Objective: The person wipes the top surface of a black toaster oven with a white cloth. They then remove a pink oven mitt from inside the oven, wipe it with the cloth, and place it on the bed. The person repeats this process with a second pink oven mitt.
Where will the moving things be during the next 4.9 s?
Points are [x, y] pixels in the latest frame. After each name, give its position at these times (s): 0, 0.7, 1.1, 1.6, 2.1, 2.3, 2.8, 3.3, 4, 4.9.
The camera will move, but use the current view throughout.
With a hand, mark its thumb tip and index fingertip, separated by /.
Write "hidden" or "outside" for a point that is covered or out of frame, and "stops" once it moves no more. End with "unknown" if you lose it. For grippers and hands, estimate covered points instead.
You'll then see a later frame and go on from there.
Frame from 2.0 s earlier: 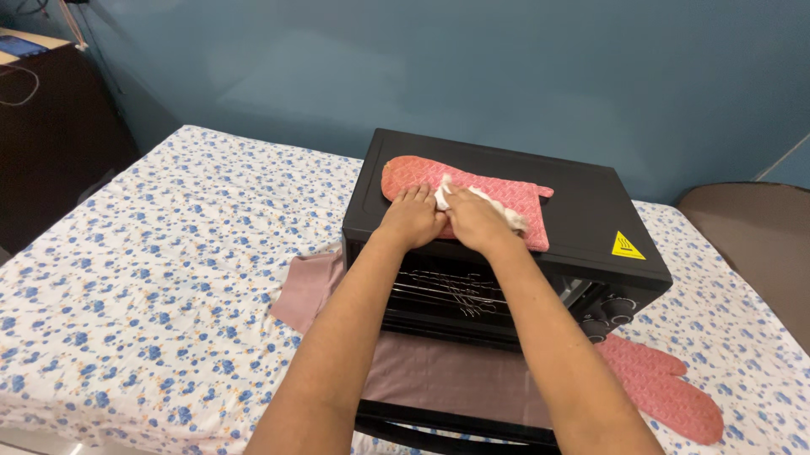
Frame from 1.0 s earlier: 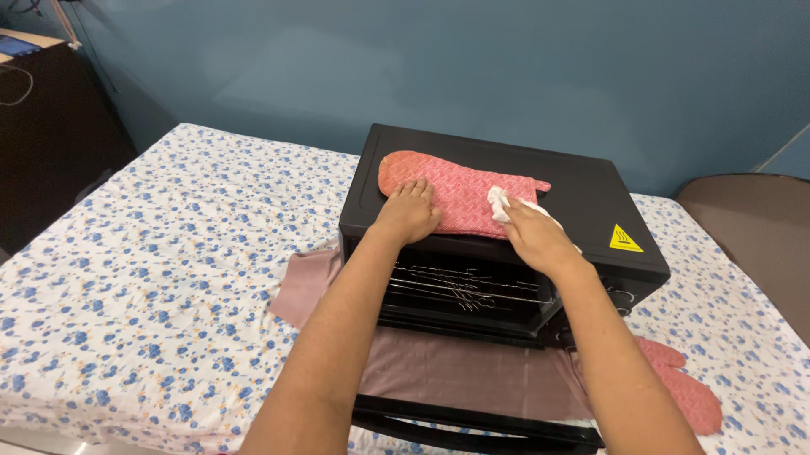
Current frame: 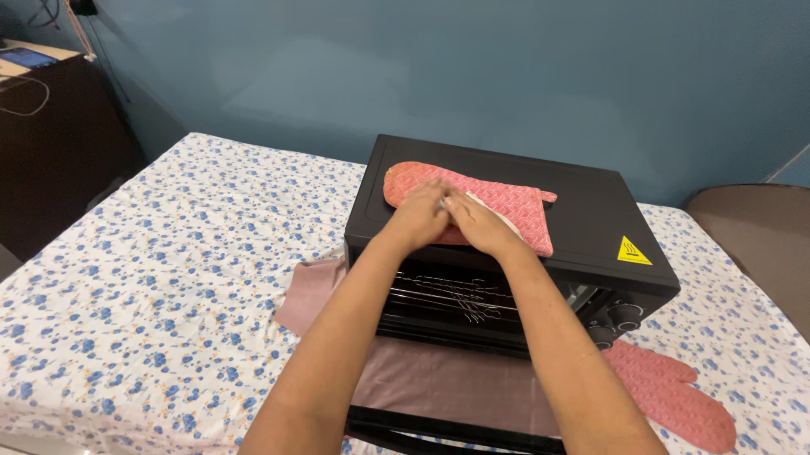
white cloth: [481, 205] [485, 222] [474, 213] [473, 220] [453, 214] [441, 210] [434, 200] [446, 187] [444, 202] [462, 225]
left hand: [442, 208]/[445, 181] [479, 231]/[474, 195] [492, 235]/[492, 202] [476, 233]/[477, 206] [446, 221]/[447, 197] [430, 215]/[431, 193] [422, 192]/[424, 172] [437, 189]/[431, 166] [442, 220]/[441, 195] [483, 252]/[483, 218]
right hand: [452, 201]/[449, 188] [497, 206]/[501, 194] [505, 204]/[504, 194] [502, 206]/[503, 193] [500, 207]/[503, 193] [501, 209]/[504, 194] [497, 215]/[505, 196] stops

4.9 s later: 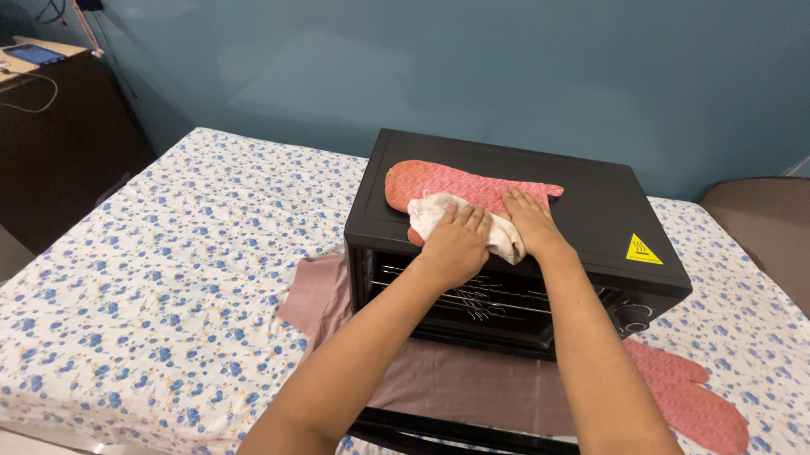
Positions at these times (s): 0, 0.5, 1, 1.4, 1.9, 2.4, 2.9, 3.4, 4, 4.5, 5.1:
white cloth: [463, 220] [451, 216] [462, 211] [432, 178] [425, 172] [425, 183] [439, 201] [437, 218] [413, 216] [421, 198] [384, 176]
left hand: [484, 247]/[484, 212] [461, 235]/[461, 203] [443, 209]/[446, 184] [415, 173]/[414, 154] [430, 180]/[424, 165] [453, 196]/[453, 178] [467, 221]/[473, 200] [461, 248]/[475, 223] [436, 231]/[443, 209] [414, 200]/[419, 183] [421, 187]/[414, 161]

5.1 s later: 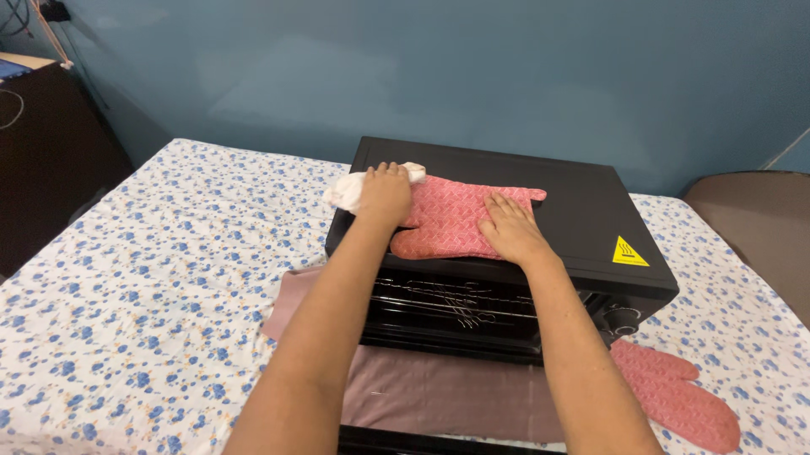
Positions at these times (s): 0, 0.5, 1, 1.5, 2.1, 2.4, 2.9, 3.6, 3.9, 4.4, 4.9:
white cloth: [367, 185] [398, 192] [420, 213] [412, 225] [395, 233] [385, 242] [421, 243] [456, 260] [479, 241] [515, 218] [492, 245]
pink oven mitt: [454, 215] [454, 215] [454, 215] [454, 215] [454, 215] [454, 215] [454, 215] [459, 210] [459, 210] [456, 209] [455, 198]
left hand: [405, 194]/[396, 167] [434, 201]/[433, 178] [458, 234]/[462, 214] [446, 251]/[456, 228] [431, 257]/[442, 230] [416, 260]/[429, 232] [412, 263]/[416, 245] [466, 223]/[467, 206] [464, 239]/[454, 217] [448, 257]/[450, 222] [446, 217]/[446, 206]
right hand: [482, 220]/[489, 195] [483, 220]/[489, 196] [485, 218]/[488, 195] [487, 218]/[489, 195] [482, 219]/[489, 195] [482, 219]/[489, 196] [485, 210]/[491, 188] [473, 224]/[464, 215] [500, 208]/[495, 199] [546, 190]/[540, 184] [481, 237]/[477, 204]

